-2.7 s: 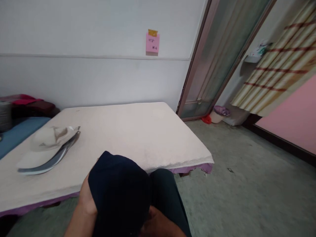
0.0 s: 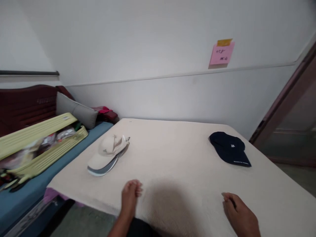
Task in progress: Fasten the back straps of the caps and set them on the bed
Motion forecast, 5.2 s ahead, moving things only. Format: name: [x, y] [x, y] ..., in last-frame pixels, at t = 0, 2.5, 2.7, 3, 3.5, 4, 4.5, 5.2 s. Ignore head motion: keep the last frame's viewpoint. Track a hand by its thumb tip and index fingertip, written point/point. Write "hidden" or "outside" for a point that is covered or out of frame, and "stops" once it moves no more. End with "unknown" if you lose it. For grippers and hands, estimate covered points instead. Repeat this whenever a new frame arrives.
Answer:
beige cap: [109, 150] outside outside outside outside outside outside outside
left hand: [137, 179]/[139, 181] outside unknown
right hand: [225, 200]/[223, 197] outside unknown

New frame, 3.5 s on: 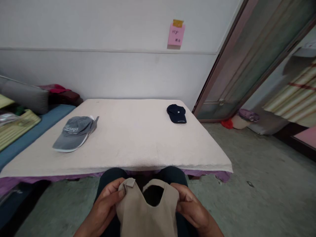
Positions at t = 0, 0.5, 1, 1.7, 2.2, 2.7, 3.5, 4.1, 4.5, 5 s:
beige cap: [147, 212] [150, 221] [151, 223] [153, 230] [151, 230] [151, 228] [151, 233] [154, 230] [152, 231] [151, 232]
left hand: [127, 188]/[129, 183] [137, 193]/[137, 193] [144, 193]/[144, 195] [149, 194]/[148, 201] [151, 193]/[146, 202] [148, 190]/[149, 196] [146, 198]/[150, 199] [148, 197]/[149, 198] stops
right hand: [176, 211]/[172, 200] [177, 191]/[174, 189] [164, 198]/[162, 191] [154, 198]/[154, 198] [154, 197]/[152, 196] [152, 198]/[151, 193] [152, 198]/[152, 197] [162, 184]/[160, 188] [162, 194]/[162, 202] [161, 199]/[161, 204]

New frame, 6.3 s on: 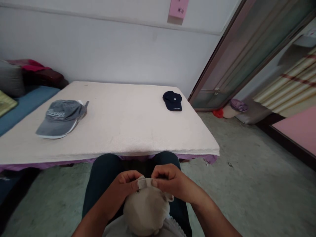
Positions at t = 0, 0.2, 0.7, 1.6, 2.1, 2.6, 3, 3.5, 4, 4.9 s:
left hand: [144, 181]/[144, 183] [145, 182]/[144, 184] [145, 183]/[144, 185] [145, 181]/[144, 185] [145, 182]/[144, 186] [145, 182]/[139, 179] [146, 184]/[141, 184] [145, 186]/[141, 180] [146, 188]/[142, 185] [144, 185]/[139, 191]
right hand: [152, 182]/[156, 187] [152, 182]/[155, 186] [154, 185]/[155, 188] [149, 181]/[152, 184] [147, 181]/[151, 185] [148, 178]/[145, 177] [148, 178]/[143, 175] [154, 178]/[155, 180] [152, 182]/[155, 184] [152, 192]/[148, 185]

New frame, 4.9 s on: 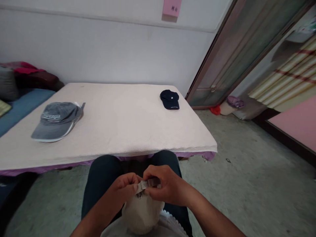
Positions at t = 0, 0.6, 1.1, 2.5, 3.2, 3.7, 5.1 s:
beige cap: [142, 211] [147, 206] [144, 208] [148, 212] stops
left hand: [142, 184]/[137, 191] [140, 179]/[134, 188] [131, 180]/[124, 187] [143, 190]/[136, 193] [142, 185]/[133, 193] [143, 182]/[143, 194] [141, 184]/[138, 197]
right hand: [150, 191]/[146, 185] [149, 187]/[145, 180] [156, 178]/[156, 175] [148, 195]/[143, 182] [146, 195]/[142, 186] [146, 196]/[142, 183] [152, 174]/[149, 170]

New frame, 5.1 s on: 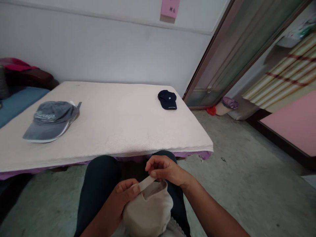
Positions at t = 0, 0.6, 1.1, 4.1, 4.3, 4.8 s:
beige cap: [148, 211] [140, 191] [122, 170] [151, 99] stops
left hand: [140, 185]/[136, 198] [119, 167]/[120, 169] unknown
right hand: [151, 174]/[148, 170] [161, 160]/[156, 156] [158, 190]/[150, 175] [149, 123]/[149, 123] stops

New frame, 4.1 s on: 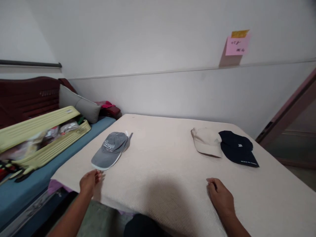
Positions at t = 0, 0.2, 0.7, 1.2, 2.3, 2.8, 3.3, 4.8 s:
gray cap with white lettering: [111, 149] [111, 149] [112, 149] [113, 136] outside hidden hidden hidden
left hand: [98, 167]/[99, 167] [95, 164]/[96, 164] [97, 156]/[98, 156] [106, 144]/[108, 142] unknown
right hand: [210, 183]/[208, 180] [211, 183]/[208, 181] [211, 183]/[208, 181] [211, 183]/[208, 181] outside unknown

